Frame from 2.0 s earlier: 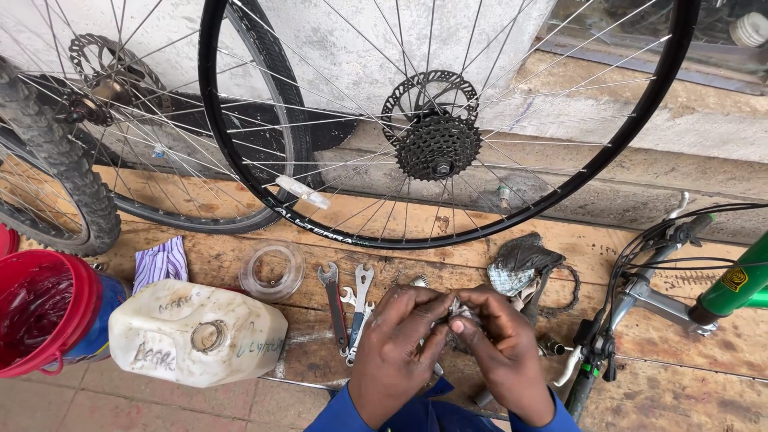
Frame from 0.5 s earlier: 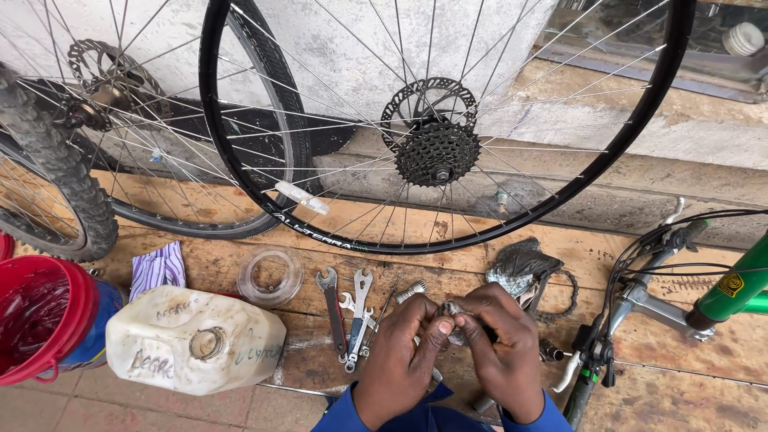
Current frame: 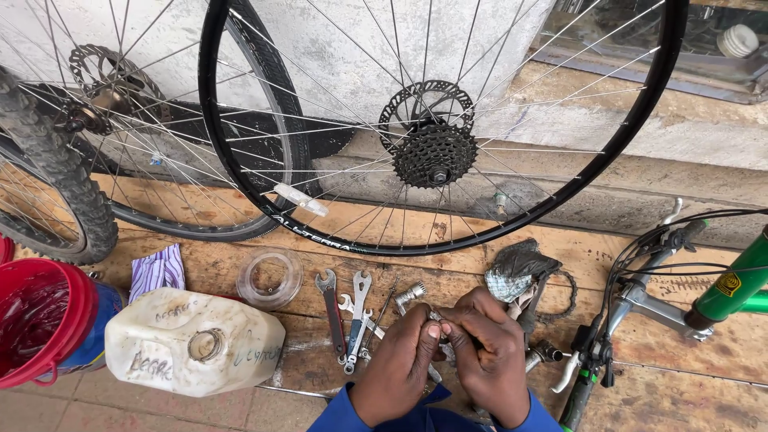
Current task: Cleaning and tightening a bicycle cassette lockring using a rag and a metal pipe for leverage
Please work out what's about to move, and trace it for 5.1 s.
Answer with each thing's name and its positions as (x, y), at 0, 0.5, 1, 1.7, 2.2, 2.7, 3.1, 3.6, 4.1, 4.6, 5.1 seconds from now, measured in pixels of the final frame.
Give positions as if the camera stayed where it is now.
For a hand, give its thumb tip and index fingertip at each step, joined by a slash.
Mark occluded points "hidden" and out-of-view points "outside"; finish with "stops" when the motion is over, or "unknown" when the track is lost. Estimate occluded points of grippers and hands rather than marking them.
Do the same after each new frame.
small metal cassette lockring: (434, 317) (420, 311) (445, 324) (444, 306) (442, 324) (437, 304) (436, 328) (438, 312) (447, 307) (452, 320) (456, 312)
dirty grey rag: (448, 349) (441, 359) (456, 357) (454, 349) (447, 358) (449, 361) (446, 360) (455, 354) (463, 347) (464, 339) (471, 359)
left hand: (436, 325)/(439, 340) (408, 310)/(421, 314) (439, 323)/(434, 338) (445, 316)/(434, 323) (438, 337)/(423, 347) (439, 315)/(438, 294) (436, 342)/(413, 357) (436, 317)/(410, 338) (450, 316)/(430, 329) (454, 334)/(438, 352) (466, 332)/(456, 329)
right hand: (444, 318)/(433, 309) (442, 325)/(441, 336) (462, 318)/(456, 324) (456, 307)/(463, 328) (443, 326)/(456, 335) (450, 305)/(455, 325) (436, 331)/(439, 336) (478, 319)/(467, 308) (463, 314)/(467, 318) (465, 309)/(463, 310) (467, 311)/(462, 311)

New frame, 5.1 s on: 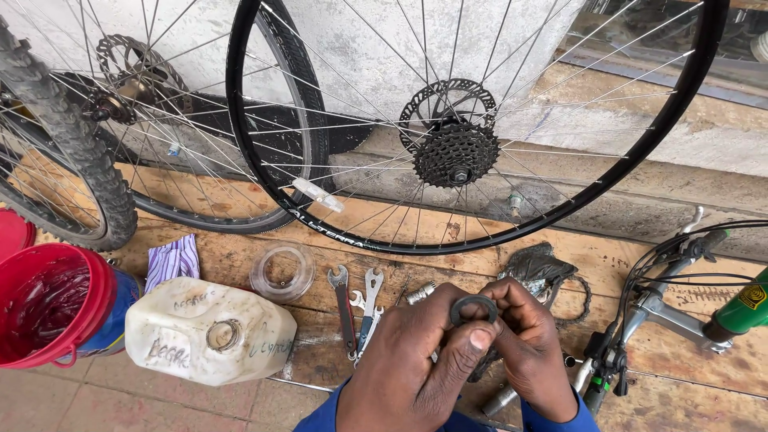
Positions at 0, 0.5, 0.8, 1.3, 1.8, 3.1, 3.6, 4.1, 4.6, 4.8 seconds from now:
small metal cassette lockring: (473, 311) (487, 311) (484, 314) (484, 314) (487, 299) (492, 311) (460, 269) (462, 203) (461, 173) (462, 173)
dirty grey rag: (487, 358) (525, 338) (512, 343) (506, 342) (502, 358) (507, 339) (453, 335) stops
left hand: (488, 330)/(475, 327) (501, 334)/(488, 332) (496, 330)/(473, 347) (489, 328)/(460, 341) (481, 314)/(476, 320) (493, 320)/(479, 333) (451, 265)/(460, 270) (448, 199)/(453, 187) (448, 180)/(447, 175) (447, 179)/(447, 174)
right hand: (482, 310)/(477, 310) (556, 328)/(547, 299) (516, 327)/(514, 304) (495, 311)/(497, 310) (511, 305)/(509, 303) (512, 258)/(515, 263) (479, 273)/(468, 262) (457, 216)/(468, 197) (469, 186)/(478, 184) (467, 185)/(478, 186)

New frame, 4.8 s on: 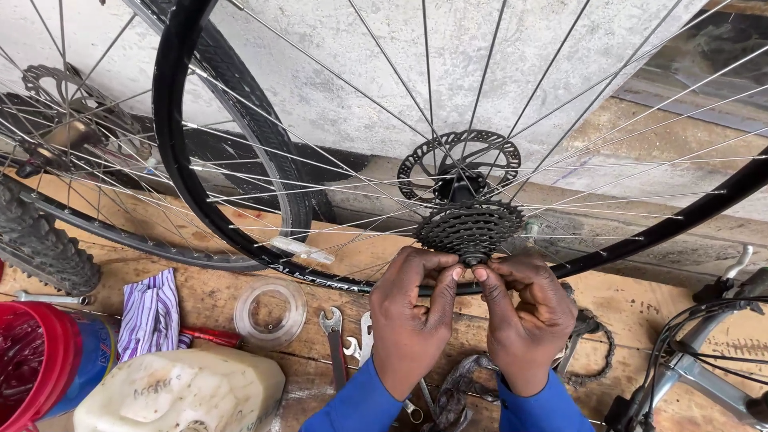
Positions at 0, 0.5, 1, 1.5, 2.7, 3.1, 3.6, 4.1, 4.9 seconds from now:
left hand: (453, 272)/(454, 264) (457, 267)/(453, 267) (454, 262)/(448, 263) (453, 262)/(448, 258) (447, 279)/(464, 249) (451, 277)/(458, 254) (453, 283)/(459, 256) (457, 286)/(459, 254) (461, 282)/(465, 257)
right hand: (478, 270)/(493, 273) (485, 263)/(494, 267) (483, 265)/(486, 264) (467, 271)/(485, 263) (469, 263)/(478, 279) (466, 264)/(489, 266) stops

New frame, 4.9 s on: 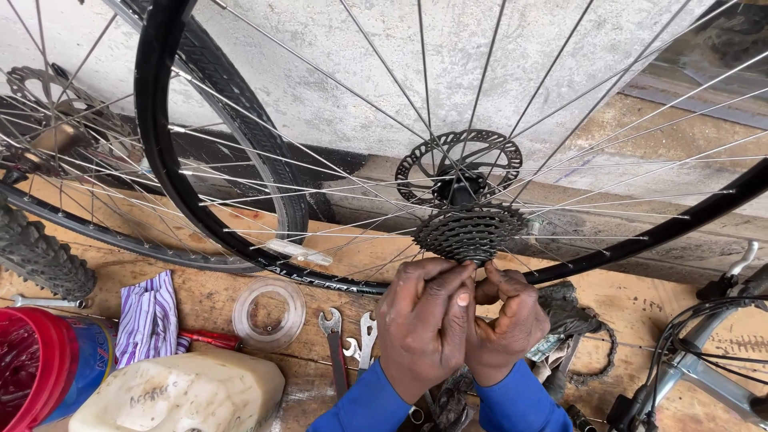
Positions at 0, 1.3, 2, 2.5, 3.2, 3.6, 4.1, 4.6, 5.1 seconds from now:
lockring tool with metal pipe handle: hidden hidden hidden hidden hidden (557, 417) (557, 417) outside (549, 395)
left hand: (460, 290)/(464, 263) (442, 270)/(456, 262) (451, 263)/(435, 255) (457, 255)/(431, 250) (459, 251)/(426, 240) (463, 268)/(425, 239) (451, 263)/(420, 239) (465, 271)/(442, 248) (466, 256)/(441, 209)
right hand: (472, 275)/(489, 268) (486, 269)/(493, 271) (488, 261)/(504, 261) (485, 262)/(497, 261) (484, 257)/(507, 267) (445, 315)/(458, 326) outside outside outside

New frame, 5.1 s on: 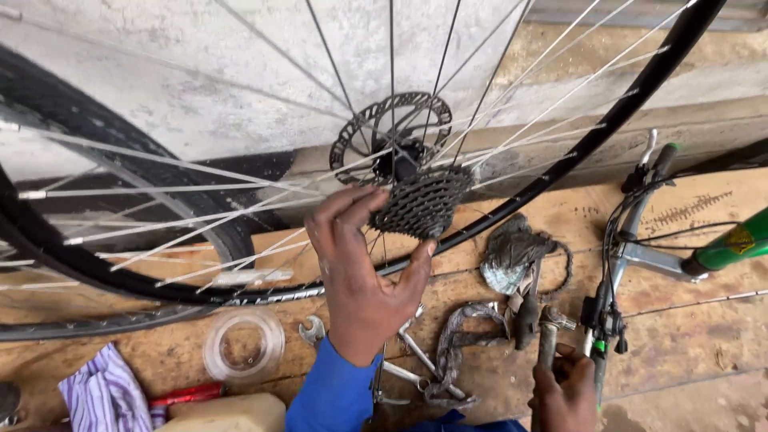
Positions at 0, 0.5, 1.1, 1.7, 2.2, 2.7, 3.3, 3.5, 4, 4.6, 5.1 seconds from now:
lockring tool with metal pipe handle: (547, 354) (493, 296) (527, 228) (472, 233) (457, 255) (453, 251) (347, 295) (328, 296) (427, 249) (419, 270) (387, 284)
left hand: (426, 236)/(387, 197) (421, 270)/(385, 189) (442, 294)/(384, 190) (439, 274)/(381, 187) (409, 248)/(386, 190) (409, 238)/(385, 189) (254, 282)/(372, 214) (221, 273)/(307, 222) (376, 294)/(381, 254) (375, 249)/(363, 215) (388, 265)/(365, 217)
right hand: (540, 365)/(555, 353) (495, 322)/(500, 286) (492, 261)/(470, 241) (482, 257)/(473, 227) (483, 264)/(471, 230) (478, 262)/(477, 230) (396, 290)/(357, 330) (410, 287)/(394, 345) (394, 355)/(397, 310) (435, 284)/(462, 254) (422, 282)/(378, 282)

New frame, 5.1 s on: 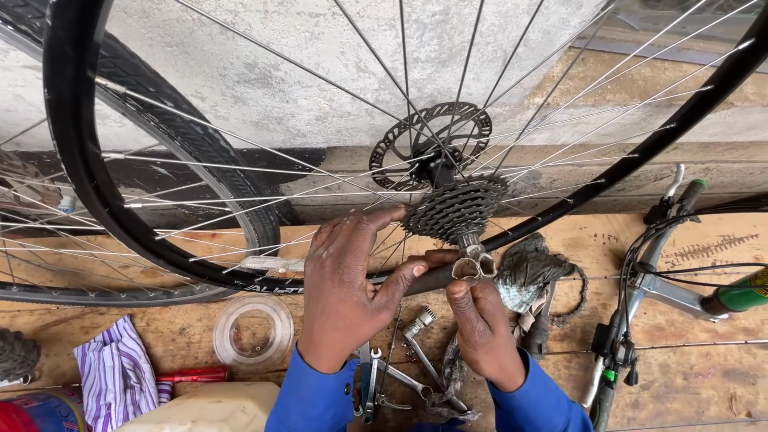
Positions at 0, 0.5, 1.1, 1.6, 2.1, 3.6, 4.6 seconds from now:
lockring tool with metal pipe handle: (432, 276) (411, 294) (417, 290) (423, 283) hidden (555, 243) (506, 253)
left hand: (421, 261)/(403, 214) (349, 257)/(376, 205) (372, 272)/(369, 291) (357, 241)/(351, 261) (582, 205)/(713, 139) (464, 238)/(511, 191) (471, 220)/(512, 181)
right hand: (452, 282)/(404, 279) (467, 280)/(400, 277) (494, 271)/(400, 258) (466, 287)/(508, 239) (514, 275)/(523, 261) (500, 279)/(544, 237) (478, 274)/(504, 258)

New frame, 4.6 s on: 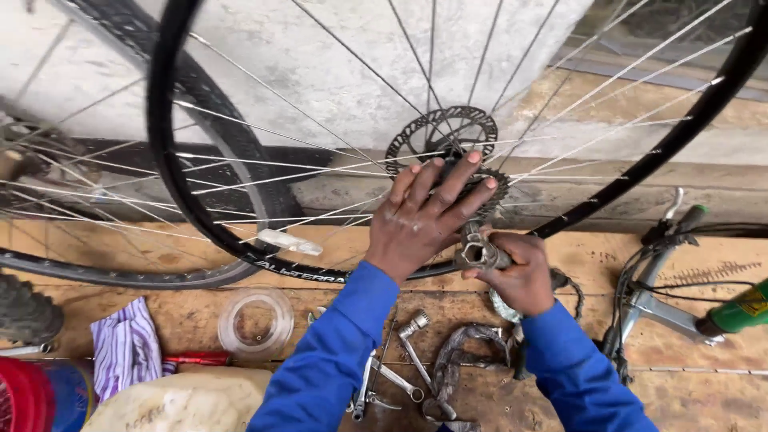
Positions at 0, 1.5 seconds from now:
lockring tool with metal pipe handle: (492, 254) (570, 236)
left hand: (461, 223)/(494, 182) (443, 256)/(462, 185)
right hand: (463, 272)/(490, 260) (521, 266)/(490, 233)

